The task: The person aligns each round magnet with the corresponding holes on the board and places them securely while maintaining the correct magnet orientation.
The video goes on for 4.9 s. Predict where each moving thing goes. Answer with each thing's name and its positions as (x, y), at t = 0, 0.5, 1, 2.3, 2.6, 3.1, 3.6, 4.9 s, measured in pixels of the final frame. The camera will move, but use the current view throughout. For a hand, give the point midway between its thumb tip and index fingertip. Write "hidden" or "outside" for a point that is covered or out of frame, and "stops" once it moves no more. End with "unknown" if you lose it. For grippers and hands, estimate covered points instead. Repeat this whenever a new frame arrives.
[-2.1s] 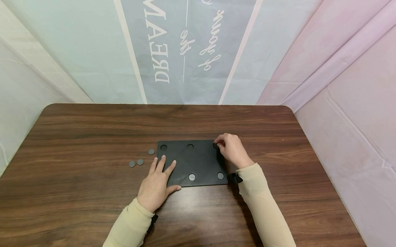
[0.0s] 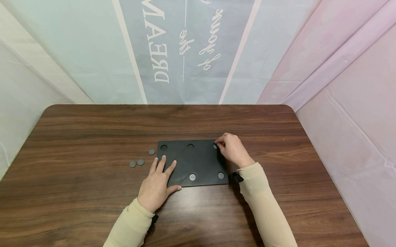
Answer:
right hand: (220, 145) (220, 146) (220, 149) (223, 161) (223, 165) (220, 172) (219, 174) (217, 175)

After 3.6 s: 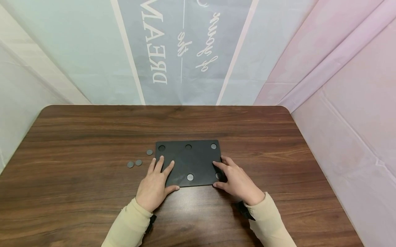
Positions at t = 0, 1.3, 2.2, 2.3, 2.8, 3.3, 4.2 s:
left hand: (178, 177) (178, 177) (175, 174) (174, 173) (169, 166) (155, 159) (152, 156)

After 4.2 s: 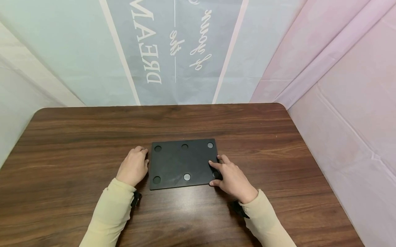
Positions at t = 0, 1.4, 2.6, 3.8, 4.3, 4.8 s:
round gray magnet: hidden (147, 152) (149, 151) (157, 149) (162, 149) (166, 147)
left hand: (148, 156) (150, 153) (152, 153) (160, 151) (165, 150) (169, 149)

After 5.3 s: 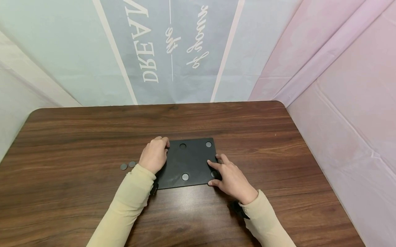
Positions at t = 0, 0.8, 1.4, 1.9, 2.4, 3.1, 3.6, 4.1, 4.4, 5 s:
round gray magnet: (166, 148) (172, 146) (177, 145) (181, 145) stops
left hand: (170, 149) (175, 147) (179, 147) (183, 147) (185, 147) (184, 147) (184, 146) (184, 149) stops

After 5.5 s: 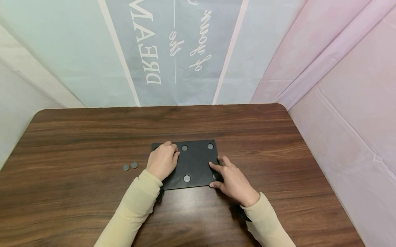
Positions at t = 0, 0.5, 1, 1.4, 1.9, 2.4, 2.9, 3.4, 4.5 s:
left hand: (180, 155) (175, 157) (167, 159) (160, 159) (152, 161) (144, 164) (139, 166) stops

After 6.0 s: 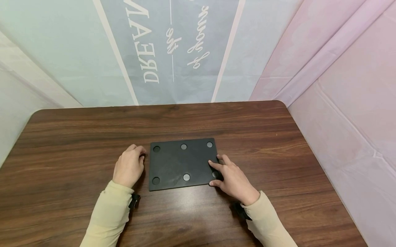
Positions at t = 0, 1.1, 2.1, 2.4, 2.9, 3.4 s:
round gray magnet: (143, 155) (149, 151) (154, 147) stops
left hand: (145, 156) (151, 151) (156, 148) stops

